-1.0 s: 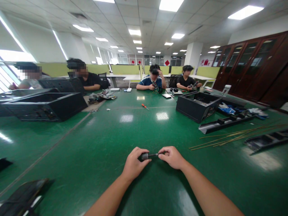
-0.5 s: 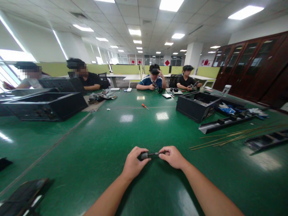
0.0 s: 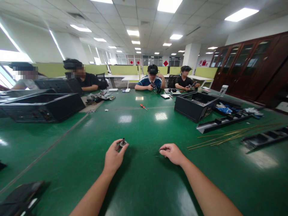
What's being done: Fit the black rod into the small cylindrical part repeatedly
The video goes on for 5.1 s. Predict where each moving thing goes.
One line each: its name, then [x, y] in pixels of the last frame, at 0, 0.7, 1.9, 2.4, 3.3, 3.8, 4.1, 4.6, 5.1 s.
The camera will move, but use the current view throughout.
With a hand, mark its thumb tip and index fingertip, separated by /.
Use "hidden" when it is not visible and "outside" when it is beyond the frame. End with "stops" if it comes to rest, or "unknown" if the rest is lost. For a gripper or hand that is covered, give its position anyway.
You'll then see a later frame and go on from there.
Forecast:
metal cylindrical part with black shaft: [123, 144] [71, 174] [75, 172] [75, 172] [144, 150] [144, 155] [145, 153] [144, 152] [144, 151]
small dark metal ring: [160, 151] [159, 151] hidden hidden hidden [153, 156] [151, 156] stops
left hand: [127, 144]/[124, 140] [79, 169]/[70, 158] unknown
right hand: [160, 152]/[159, 152] [159, 151]/[158, 151] [153, 152]/[148, 158] [152, 155]/[148, 159] [155, 155]/[155, 143] [154, 161]/[150, 152] [152, 158]/[149, 155] stops

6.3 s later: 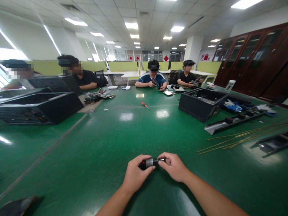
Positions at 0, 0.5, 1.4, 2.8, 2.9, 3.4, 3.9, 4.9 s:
metal cylindrical part with black shaft: [149, 163] [148, 162] [147, 162] [139, 153] [136, 151] [109, 167] [71, 188] [71, 188]
small dark metal ring: [158, 161] [159, 160] [160, 159] [171, 149] [174, 146] [169, 147] [157, 169] hidden
left hand: [152, 166]/[151, 159] [152, 166]/[151, 158] [152, 165]/[150, 158] [140, 151]/[143, 150] [136, 150]/[138, 149] unknown
right hand: [159, 162]/[157, 162] [160, 162]/[159, 162] [160, 160]/[159, 160] [173, 143]/[169, 149] [175, 141]/[171, 149] [168, 145]/[166, 147] [157, 170]/[152, 173] [159, 168]/[153, 169]

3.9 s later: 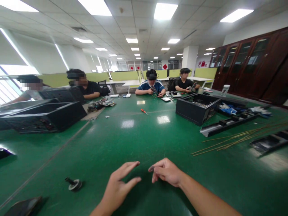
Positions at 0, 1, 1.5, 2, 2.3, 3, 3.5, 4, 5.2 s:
metal cylindrical part with black shaft: [75, 185] [75, 185] [75, 185] [78, 174] [129, 161] [145, 166] [147, 168] [147, 166] [146, 164]
small dark metal ring: [152, 169] hidden hidden hidden hidden [154, 166] [154, 167] [154, 166] [155, 163]
right hand: [151, 169]/[148, 173] [153, 168]/[149, 170] [153, 170]/[149, 170] [153, 171]/[148, 170] [153, 167]/[151, 158] [155, 172]/[153, 162] [155, 170]/[153, 167] [155, 168]/[154, 167] [156, 166]/[155, 165]

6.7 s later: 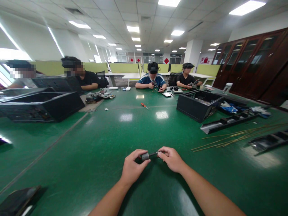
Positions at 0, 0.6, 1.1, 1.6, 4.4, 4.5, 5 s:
metal cylindrical part with black shaft: [145, 157] [138, 151] [92, 153] [70, 168] [66, 174] [66, 173] [110, 153]
left hand: [149, 159]/[148, 153] [143, 152]/[140, 146] [100, 149]/[92, 146] [81, 162]/[58, 153] [75, 167]/[70, 168] [78, 168]/[73, 168] [119, 153]/[114, 145]

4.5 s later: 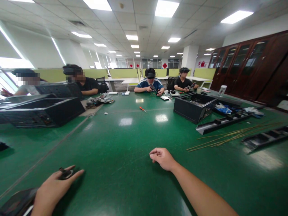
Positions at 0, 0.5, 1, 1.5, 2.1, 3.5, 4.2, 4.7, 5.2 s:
metal cylindrical part with black shaft: [68, 174] [109, 154] [141, 156] [142, 155] [143, 155] [143, 155] [142, 153] stops
left hand: [78, 169]/[74, 169] [117, 154]/[113, 147] [145, 158]/[145, 152] [146, 158]/[148, 152] [146, 159]/[148, 153] [146, 159]/[147, 151] [146, 157]/[146, 150] stops
right hand: [149, 157]/[149, 156] [150, 156]/[149, 153] [150, 161]/[147, 150] [149, 159]/[147, 156] [149, 158]/[148, 157] [149, 157]/[147, 155] [149, 155]/[148, 154] stops

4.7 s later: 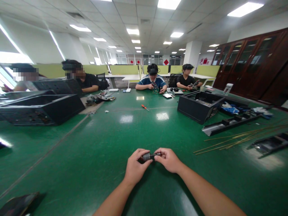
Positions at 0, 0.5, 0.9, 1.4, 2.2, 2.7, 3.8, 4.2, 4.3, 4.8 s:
metal cylindrical part with black shaft: [146, 157] [146, 157] [145, 156] [144, 155] [104, 174] [65, 191] [65, 191] [65, 191] [65, 191] [83, 181]
small dark metal ring: [155, 156] [155, 155] [157, 154] [157, 153] [159, 149] hidden hidden hidden hidden hidden
right hand: [154, 158]/[153, 157] [155, 157]/[154, 155] [156, 156]/[156, 154] [157, 155]/[156, 153] [158, 149]/[157, 149] [151, 159]/[147, 160] [156, 159]/[149, 160] [155, 160]/[149, 160] [155, 161]/[148, 161] [154, 164]/[148, 162]

